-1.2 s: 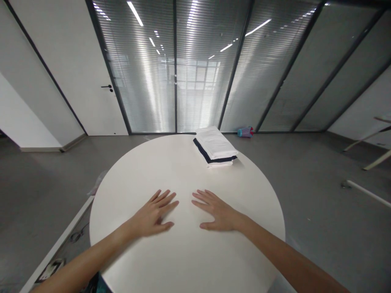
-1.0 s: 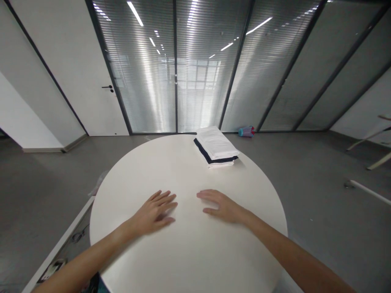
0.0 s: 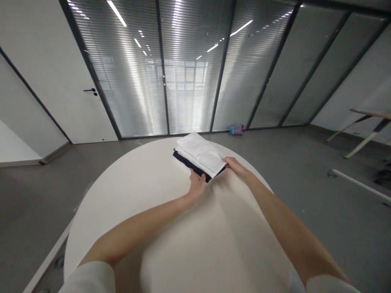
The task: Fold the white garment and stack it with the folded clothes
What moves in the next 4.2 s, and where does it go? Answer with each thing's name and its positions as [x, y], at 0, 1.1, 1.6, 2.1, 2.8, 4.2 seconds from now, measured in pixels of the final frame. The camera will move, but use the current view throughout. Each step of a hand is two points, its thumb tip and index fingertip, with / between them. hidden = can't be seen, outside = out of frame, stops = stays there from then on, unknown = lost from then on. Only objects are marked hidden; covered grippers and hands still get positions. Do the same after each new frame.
white shirt: [200, 152] [139, 160] [129, 160] [125, 159] [120, 149] [196, 180]
navy blue garment: [194, 168] [138, 189] [129, 189] [125, 186] [117, 188] [117, 188]
white garment: hidden [128, 197] [118, 200] [121, 196] [112, 199] [112, 199]
folded white garment: hidden [129, 202] [119, 206] [121, 202] [114, 204] [114, 204]
left hand: [204, 173]/[194, 164] [115, 170]/[108, 169] [88, 170]/[95, 165] [93, 173]/[98, 169] [88, 144]/[95, 143] [165, 189]/[169, 184]
right hand: [220, 159]/[220, 163] [160, 151]/[162, 149] unknown

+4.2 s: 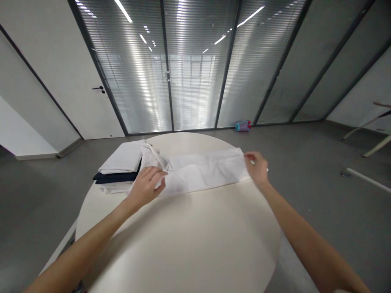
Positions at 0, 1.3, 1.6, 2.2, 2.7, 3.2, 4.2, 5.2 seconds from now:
white shirt: [192, 172] [193, 187] [193, 189] [192, 199] [192, 212] [193, 207] [229, 161] [196, 202]
left hand: [163, 180]/[166, 175] [188, 186]/[178, 180] [182, 182]/[178, 179] unknown
right hand: [245, 160]/[242, 157] [195, 149]/[193, 138] [191, 178]/[187, 155] unknown

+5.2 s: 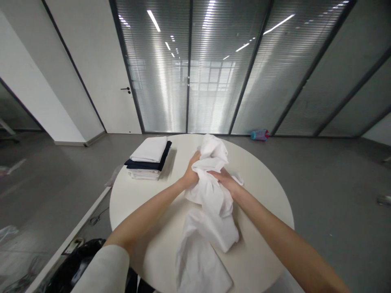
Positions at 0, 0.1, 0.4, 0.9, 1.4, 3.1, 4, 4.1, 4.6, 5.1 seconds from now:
white shirt: [211, 195] [213, 192] [220, 150] [208, 168] [208, 166] [251, 167] stops
white garment: [150, 149] [150, 149] [150, 149] [151, 148] [151, 147] [211, 197] [212, 196] [209, 201] [211, 205] [220, 191]
left hand: [210, 165]/[211, 159] [207, 165]/[208, 159] [170, 157]/[172, 152] [156, 161]/[156, 152] [150, 158]/[154, 152] [131, 192]/[127, 185] [204, 209]/[204, 208] [209, 241]/[209, 238] [197, 197]/[199, 179] [199, 189]/[201, 192]
right hand: [208, 170]/[208, 164] [210, 167]/[212, 161] [223, 145]/[227, 129] [204, 163]/[207, 151] [204, 163]/[206, 151] [288, 181]/[283, 181] [209, 172]/[205, 161] [207, 179]/[205, 172] [219, 156]/[218, 159] [277, 149]/[274, 150]

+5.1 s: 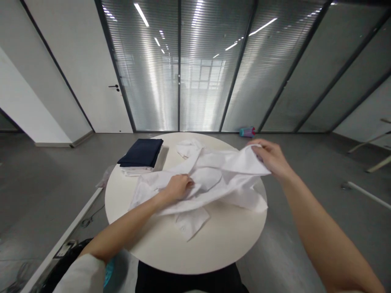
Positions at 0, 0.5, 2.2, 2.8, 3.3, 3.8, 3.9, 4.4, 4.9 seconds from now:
white garment: [205, 181] [198, 192] [201, 152] [198, 154] stops
navy blue garment: [142, 152] [142, 152] [139, 137] [190, 185] [195, 194] [198, 197] [194, 198] [195, 199] [196, 204]
left hand: [189, 182]/[191, 185] [199, 137]/[200, 148] [133, 133]/[135, 130] [168, 178]/[164, 183] [175, 196]/[173, 186] [132, 192]/[130, 178] [107, 195]/[100, 181] [183, 210]/[185, 195] [178, 221]/[186, 218]
right hand: [251, 144]/[249, 146] [209, 181]/[207, 171] [210, 158]/[211, 151] [209, 178]/[208, 170] [207, 196]/[205, 182] unknown

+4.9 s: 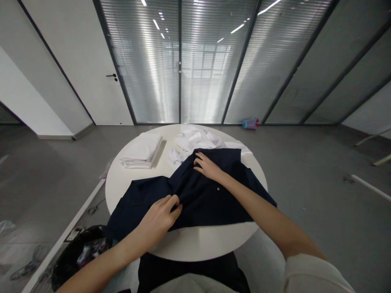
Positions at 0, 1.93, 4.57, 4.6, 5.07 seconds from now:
navy blue garment: [195, 195] [196, 143] stops
white garment: [142, 151] [142, 151] [197, 186] stops
left hand: [177, 212]/[185, 209] [164, 197]/[168, 191] [133, 195]/[136, 189] [131, 194]/[134, 189] [153, 195]/[159, 190]
right hand: [195, 168]/[193, 165] [199, 130]/[197, 127] [237, 148]/[237, 140] [235, 152]/[233, 142] [203, 163]/[206, 167]

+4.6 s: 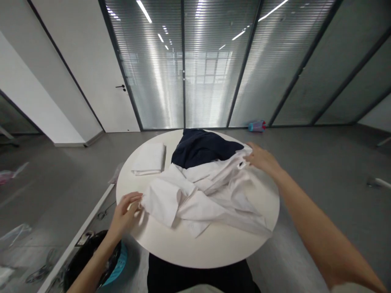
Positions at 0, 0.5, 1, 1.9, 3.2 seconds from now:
white garment: [205, 191] [204, 194] [189, 198] [194, 199] [198, 207]
left hand: [140, 198]/[142, 193] [161, 199]/[167, 195] [107, 209]/[104, 195] [186, 192]/[184, 194] [156, 212]/[156, 218]
right hand: [242, 156]/[240, 146] [210, 167]/[213, 171] [201, 161]/[199, 146] [213, 184]/[211, 182] [257, 141]/[257, 135]

